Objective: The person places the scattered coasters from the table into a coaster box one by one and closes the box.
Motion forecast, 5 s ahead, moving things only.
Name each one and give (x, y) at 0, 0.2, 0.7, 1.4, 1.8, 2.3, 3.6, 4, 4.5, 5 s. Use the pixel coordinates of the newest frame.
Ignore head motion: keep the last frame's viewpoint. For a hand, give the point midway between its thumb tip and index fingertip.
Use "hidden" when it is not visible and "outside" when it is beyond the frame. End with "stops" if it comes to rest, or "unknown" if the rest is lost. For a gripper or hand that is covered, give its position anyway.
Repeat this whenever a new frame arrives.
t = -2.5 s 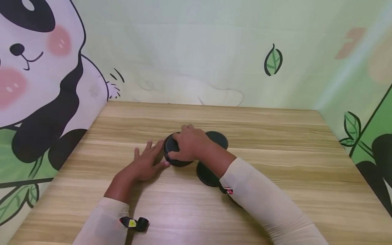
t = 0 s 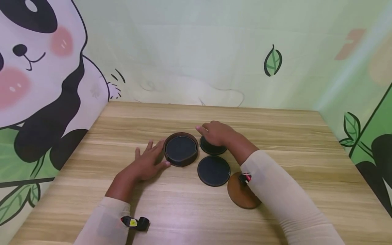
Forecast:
black round coaster: (213, 144) (213, 144) (213, 143) (213, 144) (213, 143) (213, 142) (212, 132) (203, 131) (192, 137) (184, 142)
right hand: (198, 126) (200, 129) (201, 138) (201, 143) (202, 142) (202, 141) (201, 130) (193, 129) (181, 135) (175, 140)

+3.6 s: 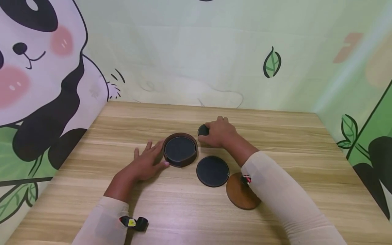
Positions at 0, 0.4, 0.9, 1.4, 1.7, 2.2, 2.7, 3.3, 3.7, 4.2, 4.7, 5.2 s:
black round coaster: (211, 133) (202, 132) (191, 137) (183, 142) (180, 145) stops
right hand: (200, 130) (192, 129) (180, 135) (174, 140) (172, 144) (171, 145) (171, 145) (173, 144) (179, 144) (192, 142) (199, 157) (201, 168)

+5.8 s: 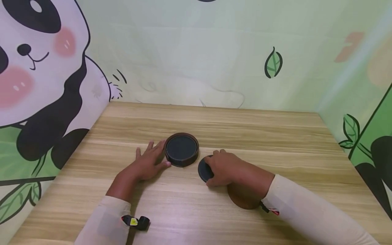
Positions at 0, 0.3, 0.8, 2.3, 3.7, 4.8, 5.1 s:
black round coaster: (214, 170) (214, 169) (215, 164) (204, 145) (181, 144) stops
right hand: (203, 168) (203, 168) (204, 161) (194, 145) (175, 143) (175, 145) (179, 146)

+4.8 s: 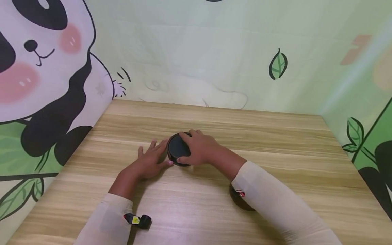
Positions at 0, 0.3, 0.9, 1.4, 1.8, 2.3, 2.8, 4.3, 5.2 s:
brown round lid: (245, 193) (245, 193) (245, 193) (245, 193) (245, 193) (245, 193) (248, 192) (244, 192) (234, 174)
right hand: (178, 144) (181, 146) (191, 151) (207, 163) (216, 176) (227, 191) (235, 192) (231, 188) (221, 170)

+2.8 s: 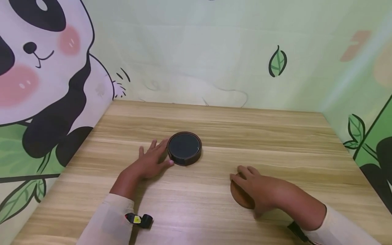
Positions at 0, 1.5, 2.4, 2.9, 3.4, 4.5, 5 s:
brown round lid: (248, 191) (245, 190) (234, 173) (221, 160) (209, 152) (186, 142) (183, 143)
right hand: (236, 191) (232, 187) (221, 169) (209, 157) (198, 149) (178, 141) (175, 142)

